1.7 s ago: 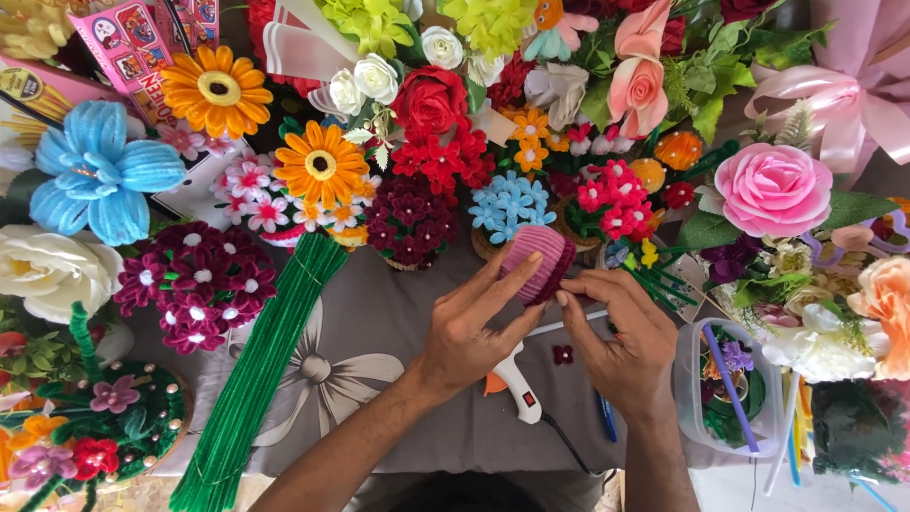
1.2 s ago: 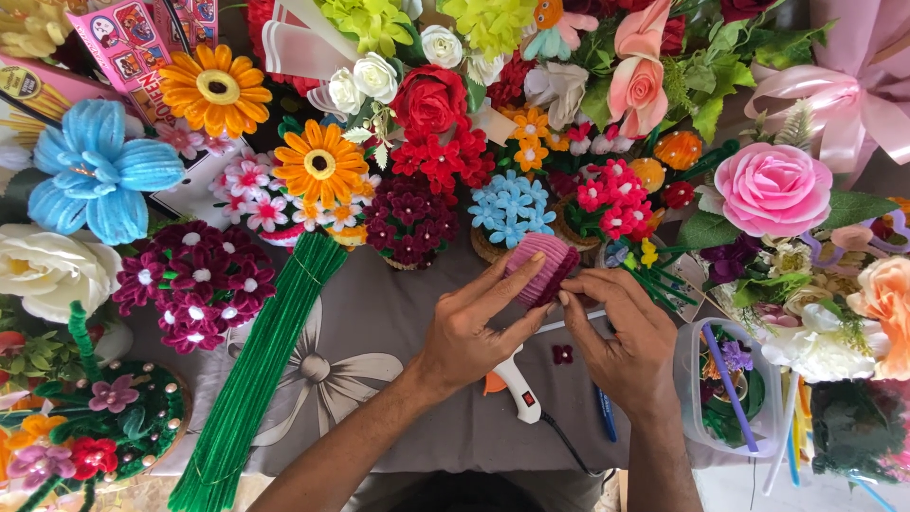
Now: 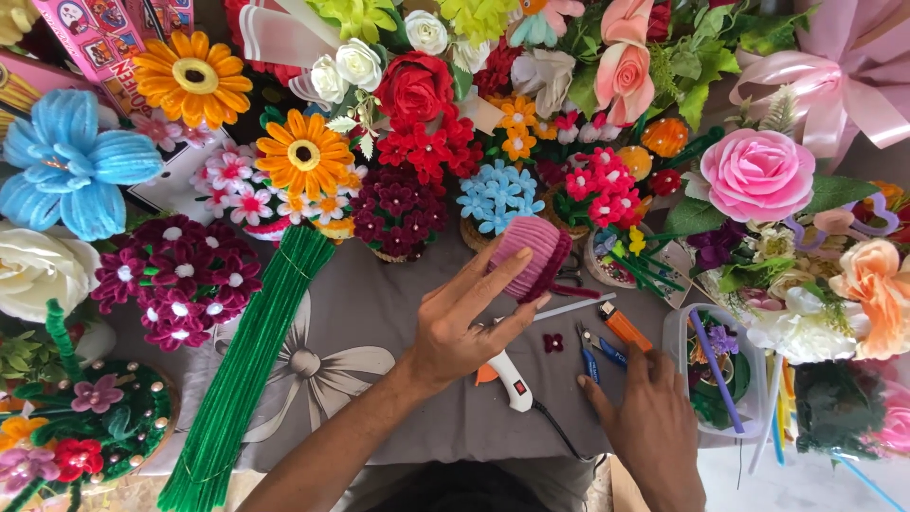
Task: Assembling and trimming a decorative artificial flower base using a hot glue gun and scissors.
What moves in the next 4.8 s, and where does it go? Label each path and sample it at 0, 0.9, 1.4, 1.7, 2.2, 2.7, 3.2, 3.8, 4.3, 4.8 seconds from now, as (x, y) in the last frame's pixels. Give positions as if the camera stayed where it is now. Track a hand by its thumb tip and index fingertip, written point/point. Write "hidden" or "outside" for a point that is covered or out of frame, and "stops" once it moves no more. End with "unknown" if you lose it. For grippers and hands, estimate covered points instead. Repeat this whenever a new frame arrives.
pink ribbed pot with maroon rim: (530, 259) (532, 267) (536, 270) (539, 269) (544, 276) (543, 279) (544, 282) (544, 284) stops
blue-handled cutting pliers: (593, 351) (583, 340) (578, 327) (582, 324) (586, 321) (583, 323) (582, 323) (583, 325) stops
left hand: (542, 296)/(522, 259) (540, 295)/(556, 292) (522, 294)/(559, 298) (537, 300)/(562, 288) (556, 321)/(552, 279) (550, 315)/(567, 299) (543, 311)/(569, 303) (557, 319)/(565, 294) (560, 325)/(571, 299) (560, 326)/(570, 301)
right hand: (584, 380)/(631, 345) (585, 367)/(581, 326) (576, 353)/(577, 314) (578, 350)/(582, 310) (576, 339)/(594, 302) (573, 338)/(591, 307) (573, 338)/(588, 303) (571, 338)/(585, 311) (573, 332)/(582, 319) (572, 336)/(581, 320)

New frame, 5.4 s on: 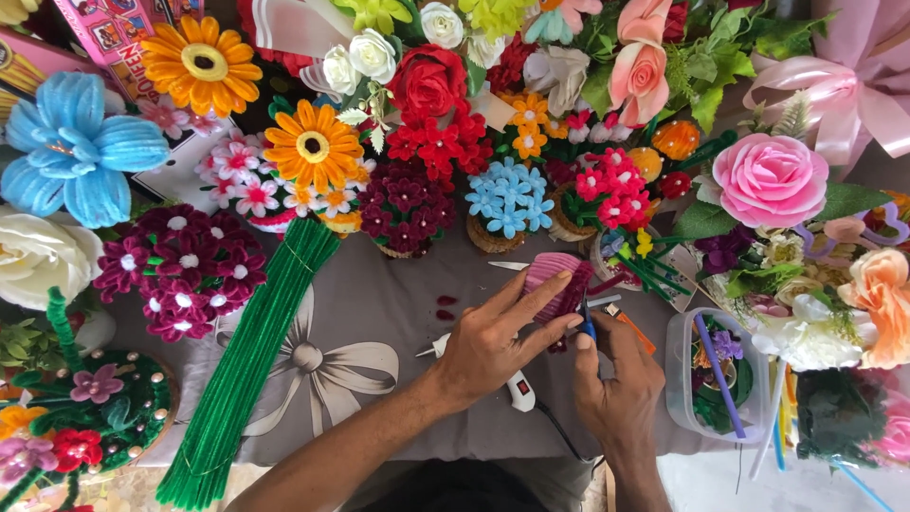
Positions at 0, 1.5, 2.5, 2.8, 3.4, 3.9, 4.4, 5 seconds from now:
pink ribbed pot with maroon rim: (557, 287) (556, 288) (550, 291) (553, 288) (558, 280) (565, 319) (544, 315) (535, 317)
blue-handled cutting pliers: (587, 324) (586, 320) (576, 319) (590, 322) (590, 351) (591, 378) stops
left hand: (573, 331)/(566, 278) (571, 329)/(565, 277) (562, 314)/(569, 273) (555, 313)/(559, 269) (557, 306)/(549, 257) (553, 298)/(567, 275) (540, 271)/(563, 290) (541, 277)/(557, 281)
right hand: (586, 337)/(589, 319) (585, 332)/(587, 315) (579, 331)/(574, 323) (595, 338)/(588, 325) (578, 366)/(607, 332) (603, 345)/(632, 308) (572, 296)/(568, 280) (557, 295)/(553, 286)

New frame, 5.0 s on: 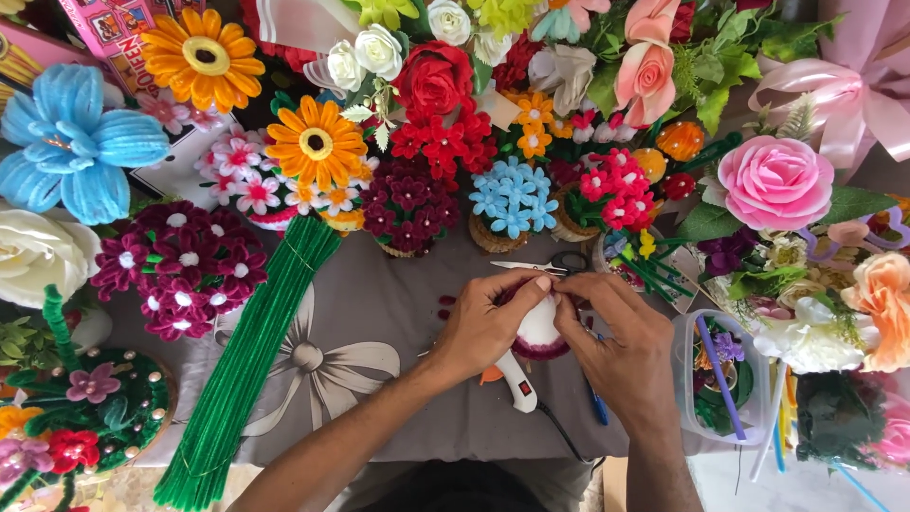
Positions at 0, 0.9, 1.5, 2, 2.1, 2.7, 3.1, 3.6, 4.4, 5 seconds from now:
pink ribbed pot with maroon rim: (537, 319) (543, 311) (543, 314) (541, 317) (541, 317) (539, 314) (542, 317) (543, 316) (544, 293) (566, 301)
left hand: (544, 279)/(560, 282) (541, 279)/(558, 275) (539, 282)/(561, 269) (541, 283)/(556, 279) (542, 285)/(556, 279) (534, 283)/(551, 270) (543, 290)/(557, 275) (541, 301)/(562, 268) (548, 319)/(545, 262) (569, 337)/(554, 258)
right hand: (560, 297)/(557, 288) (576, 294)/(570, 281) (562, 299)/(563, 289) (562, 305)/(561, 290) (561, 307)/(561, 289) (560, 312)/(572, 285) (554, 304)/(562, 304) (560, 308)/(570, 295) (571, 309)/(579, 268) (594, 275)/(601, 243)

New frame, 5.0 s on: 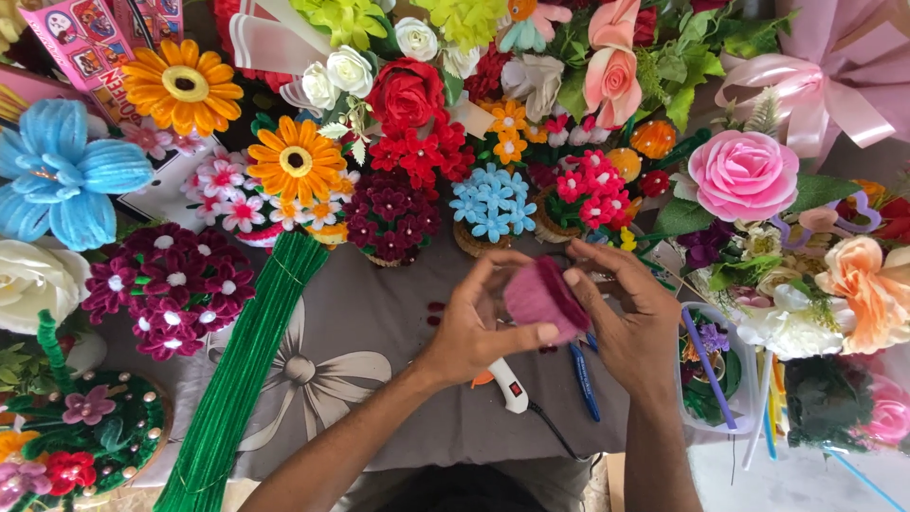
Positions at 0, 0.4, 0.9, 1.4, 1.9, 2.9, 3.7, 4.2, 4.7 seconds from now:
pink ribbed pot with maroon rim: (546, 300) (528, 282) (531, 288) (538, 298) (540, 304) (534, 305) (529, 292) (530, 294) (521, 304)
left hand: (550, 335)/(533, 258) (545, 316)/(511, 223) (546, 329)/(527, 257) (554, 337)/(540, 266) (555, 335)/(552, 276) (551, 335)/(550, 276) (545, 328)/(534, 263) (542, 328)/(529, 265) (531, 308)/(526, 268)
right hand: (572, 272)/(576, 241) (557, 305)/(559, 280) (561, 306)/(562, 289) (576, 313)/(565, 304) (566, 320)/(570, 318) (563, 314)/(564, 314) (567, 312)/(561, 299) (561, 325)/(566, 302) (545, 332)/(549, 315)

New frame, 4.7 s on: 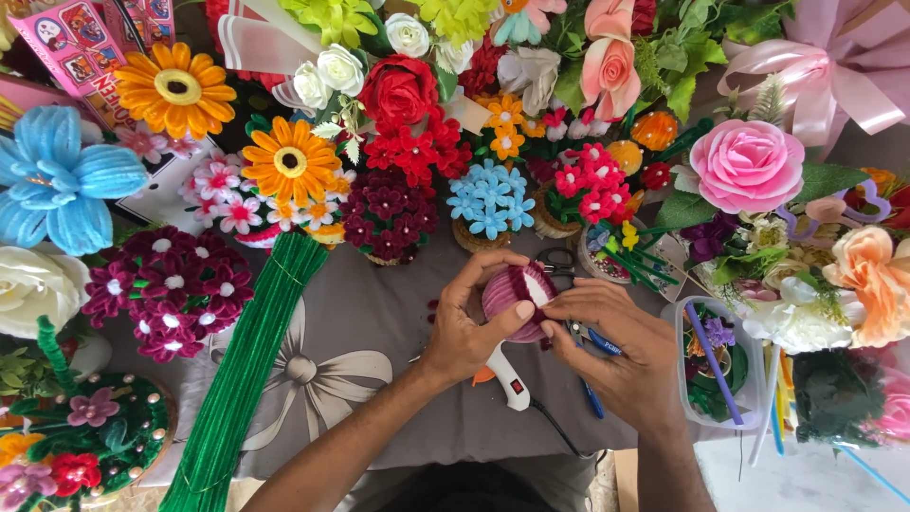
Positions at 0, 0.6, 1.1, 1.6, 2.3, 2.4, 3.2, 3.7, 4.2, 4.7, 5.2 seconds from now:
pink ribbed pot with maroon rim: (519, 302) (519, 303) (521, 307) (523, 297) (523, 293) (521, 293) (525, 314) (543, 302) stops
left hand: (528, 305)/(524, 264) (536, 313)/(530, 270) (537, 313)/(532, 274) (527, 296)/(531, 260) (527, 293)/(533, 250) (532, 300)/(536, 247) (496, 278)/(533, 280) (508, 273)/(539, 270) (506, 270)/(531, 276) (501, 267)/(540, 259) (508, 273)/(539, 264)
right hand: (543, 329)/(546, 312) (544, 325)/(548, 315) (542, 324)/(548, 317) (557, 318)/(554, 300) (547, 325)/(552, 299) (534, 330)/(543, 303) (493, 361)/(539, 273) (514, 330)/(580, 272) (508, 332)/(570, 270) (512, 332)/(572, 271) (516, 334)/(572, 273)

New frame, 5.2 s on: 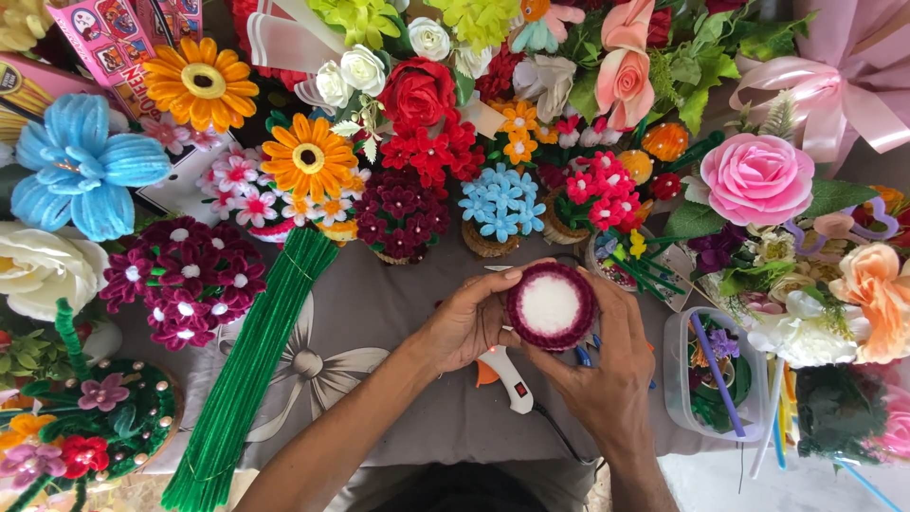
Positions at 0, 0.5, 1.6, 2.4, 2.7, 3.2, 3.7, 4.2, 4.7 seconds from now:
pink ribbed pot with maroon rim: (549, 306) (549, 307) (544, 291) (540, 283) (542, 283) (541, 283) (542, 289) (557, 313) (553, 322)
left hand: (518, 275)/(548, 268) (517, 277)/(546, 272) (521, 296)/(546, 258) (546, 312)/(532, 256) (553, 319)/(534, 257) (533, 293)/(536, 251) (535, 294)/(540, 260) (522, 272)/(578, 306) (527, 279)/(548, 310)
right hand: (524, 335)/(582, 277) (524, 336)/(581, 278) (543, 341)/(593, 255) (567, 319)/(571, 304) (569, 317)/(570, 309) (547, 323)/(575, 282) (547, 321)/(569, 289) (529, 353)/(598, 254) (518, 360)/(597, 261)

